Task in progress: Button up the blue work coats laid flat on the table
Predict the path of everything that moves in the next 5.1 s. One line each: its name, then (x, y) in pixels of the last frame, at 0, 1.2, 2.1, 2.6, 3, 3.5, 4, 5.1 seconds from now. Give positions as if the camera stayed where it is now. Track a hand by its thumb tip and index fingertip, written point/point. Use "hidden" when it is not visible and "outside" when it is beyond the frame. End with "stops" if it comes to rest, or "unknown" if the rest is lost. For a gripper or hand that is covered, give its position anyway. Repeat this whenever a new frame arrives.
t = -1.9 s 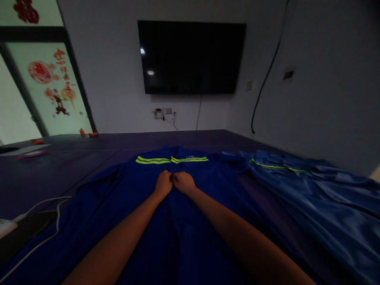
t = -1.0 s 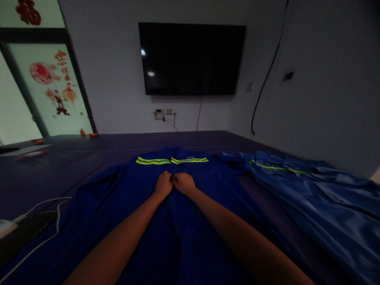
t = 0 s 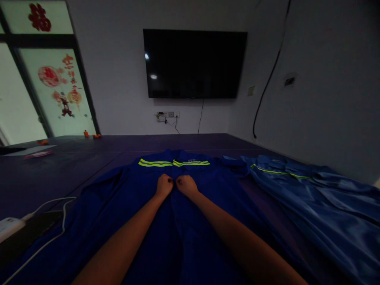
left hand: (171, 181)/(175, 181) (171, 205)/(175, 208) (175, 203)/(175, 203) (172, 201)/(176, 202) (173, 200)/(175, 200) (173, 199)/(175, 201) (173, 201)/(175, 203) (171, 206)/(173, 207)
right hand: (178, 183)/(176, 184) (174, 204)/(178, 207) (182, 202)/(179, 202) (180, 200)/(181, 202) (179, 200)/(182, 202) (179, 199)/(179, 202) (178, 201)/(178, 203) (174, 204)/(176, 204)

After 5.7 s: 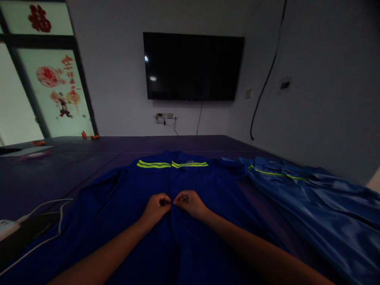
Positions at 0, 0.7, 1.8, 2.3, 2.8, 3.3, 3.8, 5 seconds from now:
left hand: (170, 206)/(172, 207) (169, 206)/(172, 207) (169, 206)/(172, 206) (168, 206)/(172, 206) (169, 206)/(172, 207) (168, 209)/(172, 208) (167, 209)/(171, 208) (168, 208)/(174, 196)

